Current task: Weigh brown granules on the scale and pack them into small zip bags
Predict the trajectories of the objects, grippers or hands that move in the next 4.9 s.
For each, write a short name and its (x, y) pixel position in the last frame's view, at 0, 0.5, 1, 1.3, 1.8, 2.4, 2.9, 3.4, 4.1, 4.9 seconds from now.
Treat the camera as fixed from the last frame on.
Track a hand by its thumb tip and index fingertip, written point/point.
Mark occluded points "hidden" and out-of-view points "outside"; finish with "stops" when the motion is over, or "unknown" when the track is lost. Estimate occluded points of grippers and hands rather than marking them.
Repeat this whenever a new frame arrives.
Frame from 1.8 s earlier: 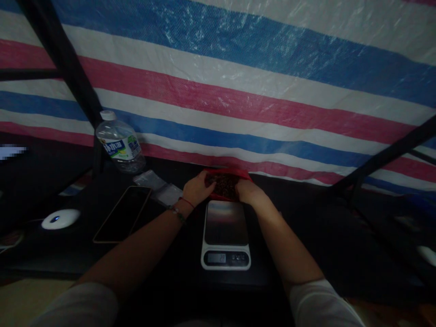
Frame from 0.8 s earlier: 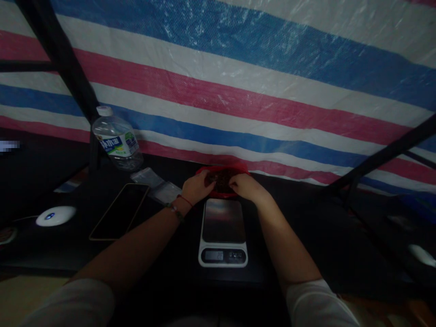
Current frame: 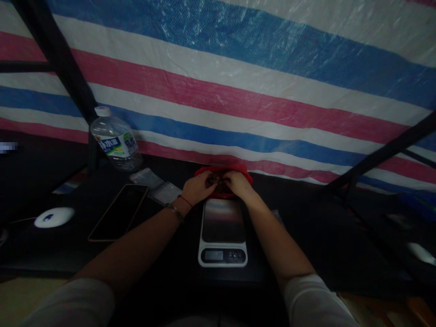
small clear plastic cup: (213, 180) (214, 181) (215, 182) (215, 182) (215, 180) (214, 181) (215, 180) (215, 180) (215, 180) (217, 210)
left hand: (216, 185)/(214, 175) (217, 186)/(215, 177) (218, 187)/(216, 177) (218, 187)/(217, 177) (217, 186)/(216, 176) (217, 186)/(216, 177) (216, 187)/(215, 173) (217, 186)/(215, 176) (217, 187)/(216, 176) (210, 179)/(204, 164)
right hand: (227, 181)/(222, 179) (225, 185)/(221, 183) (221, 176)/(217, 173) (221, 179)/(214, 177) (225, 184)/(220, 182) (223, 175)/(219, 174) (227, 177)/(222, 176) (224, 175)/(217, 173) (222, 174)/(219, 174) (221, 225)/(215, 215)

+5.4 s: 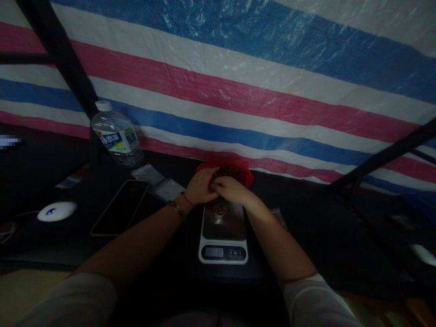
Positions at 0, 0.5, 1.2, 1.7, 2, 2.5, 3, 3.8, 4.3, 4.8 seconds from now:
small clear plastic cup: (220, 211) (220, 211) (220, 211) (221, 210) (228, 209) (230, 191) (230, 196) (242, 197) (241, 200) (236, 201)
small clear zip bag: hidden (211, 180) (211, 177) (211, 177) (213, 180) (216, 194) (217, 197) (232, 195) (227, 203) (211, 198)
left hand: (219, 190)/(220, 170) (218, 187)/(219, 169) (217, 184)/(214, 173) (217, 183)/(214, 174) (219, 186)/(215, 179) (222, 201)/(220, 189) (221, 206)/(219, 195) (233, 201)/(230, 192) (227, 202)/(223, 194) (213, 196)/(210, 189)
right hand: (214, 186)/(211, 192) (215, 182)/(212, 181) (228, 179)/(223, 179) (221, 225)/(212, 202) (225, 217)/(224, 204) (227, 202)/(232, 186) (228, 208)/(225, 193) (239, 201)/(238, 184) (239, 206)/(238, 187) (230, 208)/(231, 191)

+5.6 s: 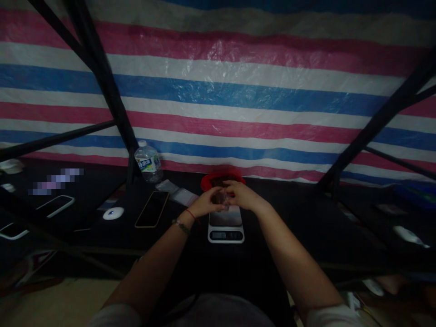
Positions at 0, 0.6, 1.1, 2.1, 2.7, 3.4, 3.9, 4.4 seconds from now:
small clear zip bag: (218, 198) (220, 187) (227, 198) (238, 198) (236, 200) (264, 201) (257, 209) (264, 195)
left hand: (226, 209)/(226, 193) (224, 199)/(224, 190) (224, 195)/(223, 196) (232, 198)/(233, 199) (234, 203)/(235, 206) (206, 183)/(205, 185) (185, 198)/(184, 200) (191, 201)/(188, 203)
right hand: (224, 203)/(220, 199) (229, 187)/(229, 189) (231, 198)/(230, 195) (243, 197)/(243, 199) (238, 202)/(238, 203) (270, 192)/(267, 198) (252, 222)/(252, 209) (258, 197)/(262, 188)

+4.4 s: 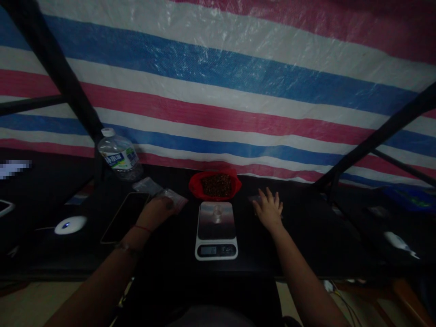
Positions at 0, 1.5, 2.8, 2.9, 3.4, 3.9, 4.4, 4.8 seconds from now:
small clear plastic cup: (217, 213) (217, 213) (217, 213) (217, 213) (217, 213) (217, 213) (209, 184) (203, 185)
small clear zip bag: (262, 203) (272, 207) stops
small clear zip bag: (175, 201) (212, 182) (215, 178) (214, 178) (187, 199) (186, 204) (186, 209) (186, 213)
left hand: (176, 207)/(172, 209) (215, 184)/(215, 189) (223, 194)/(222, 197) (221, 197)/(227, 189) (191, 208)/(196, 193) (220, 224)/(221, 200) (211, 187)/(207, 186) (206, 185)/(199, 185)
right hand: (255, 201)/(259, 190) (213, 189)/(210, 183) (222, 193)/(217, 188) (221, 193)/(217, 185) (227, 185)/(219, 182) (206, 194)/(203, 181) (213, 187)/(210, 187) (218, 196)/(219, 182)

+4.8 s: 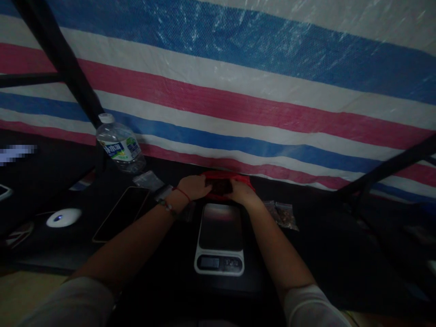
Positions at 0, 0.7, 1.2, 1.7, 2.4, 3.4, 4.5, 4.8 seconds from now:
red plastic bag of brown granules: (223, 186) (226, 195) (223, 190) (226, 198) (222, 188) (219, 183) (231, 191) (225, 188)
left hand: (213, 185)/(204, 184) (221, 192)/(213, 189) (221, 182)/(216, 182) (225, 187)/(218, 188) (219, 172)/(216, 178) (213, 191)/(209, 191) (222, 191)/(223, 182) (216, 187)/(214, 183)
right hand: (225, 197)/(227, 182) (227, 188)/(228, 180) (230, 179)/(228, 168) unknown

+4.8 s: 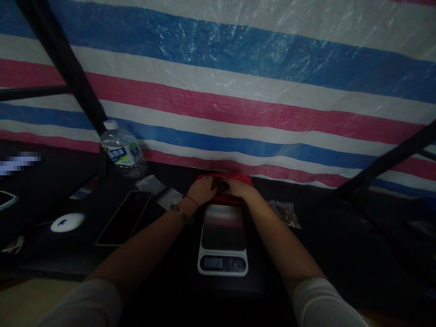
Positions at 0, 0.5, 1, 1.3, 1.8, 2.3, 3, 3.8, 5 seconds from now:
left hand: (216, 187)/(214, 184) (218, 185)/(219, 179) (221, 193)/(220, 182) (222, 190)/(220, 177) (222, 190)/(221, 178) (221, 189)/(221, 181) (219, 189)/(219, 180) (221, 190)/(222, 182) (219, 186)/(219, 177)
right hand: (224, 195)/(217, 186) (221, 192)/(216, 189) (224, 185)/(220, 182) (221, 184)/(215, 179) (224, 179)/(215, 176) (229, 197)/(225, 190) (222, 196)/(217, 186) (225, 181)/(220, 179) (225, 191)/(220, 189)

